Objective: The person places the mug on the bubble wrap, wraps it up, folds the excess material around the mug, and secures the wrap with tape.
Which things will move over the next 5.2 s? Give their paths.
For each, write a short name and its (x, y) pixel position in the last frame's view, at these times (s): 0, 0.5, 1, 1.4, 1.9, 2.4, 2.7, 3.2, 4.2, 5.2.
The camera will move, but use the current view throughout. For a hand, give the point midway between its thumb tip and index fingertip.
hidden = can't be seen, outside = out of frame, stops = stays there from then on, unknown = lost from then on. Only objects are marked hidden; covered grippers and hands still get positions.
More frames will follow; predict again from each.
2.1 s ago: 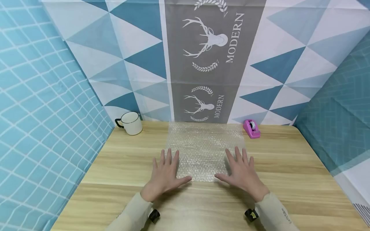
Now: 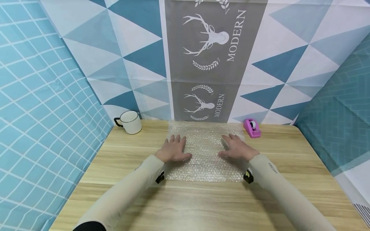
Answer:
clear bubble wrap sheet: (205, 149) (205, 149) (205, 149) (205, 149) (206, 149) (206, 152) (206, 154) (206, 158) (206, 165) (205, 170)
left hand: (185, 146) (184, 138) (184, 135) (185, 136) (185, 137) (184, 140) (183, 141) (183, 145) (181, 153) (180, 156)
right hand: (218, 145) (219, 140) (219, 137) (220, 136) (220, 138) (220, 140) (219, 142) (219, 146) (219, 153) (219, 157)

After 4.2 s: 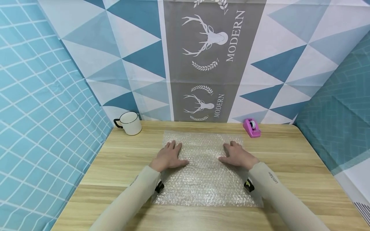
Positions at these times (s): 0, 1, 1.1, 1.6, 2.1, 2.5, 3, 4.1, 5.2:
right hand: (219, 153) (219, 157) (219, 158) (221, 158) (225, 146) (226, 150) stops

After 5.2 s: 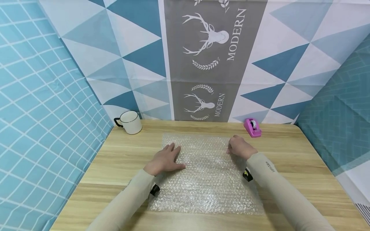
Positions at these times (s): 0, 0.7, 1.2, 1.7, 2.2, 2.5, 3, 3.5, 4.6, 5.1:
white mug with black rim and handle: (131, 123) (131, 123) (131, 123) (131, 123) (131, 122) (131, 123) (132, 125) (134, 126) (152, 128) (160, 131)
left hand: (179, 157) (160, 146) (139, 127) (132, 119) (132, 123) (133, 124) (131, 126) (129, 128) (146, 131) (153, 135)

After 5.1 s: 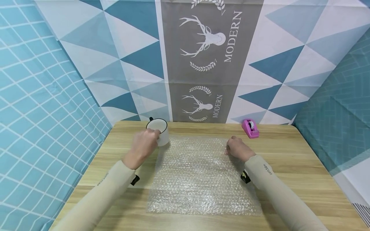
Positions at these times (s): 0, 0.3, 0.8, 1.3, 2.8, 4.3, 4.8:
white mug with black rim and handle: (158, 132) (161, 134) (173, 140) (185, 146) (201, 155) stops
left hand: (152, 137) (155, 139) (164, 145) (178, 152) (193, 161) stops

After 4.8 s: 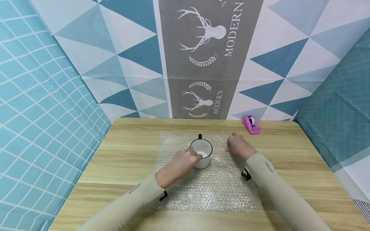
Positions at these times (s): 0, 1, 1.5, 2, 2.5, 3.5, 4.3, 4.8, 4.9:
left hand: (192, 160) (193, 160) (195, 160) (195, 160) (195, 161) (194, 161) (188, 140) (168, 130) (167, 130)

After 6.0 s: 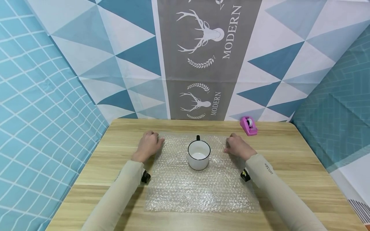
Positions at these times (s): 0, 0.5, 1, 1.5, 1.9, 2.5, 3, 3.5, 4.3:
left hand: (156, 138) (156, 140) (157, 141) (158, 136) (159, 136) (161, 134) (164, 134) (168, 138) (180, 144)

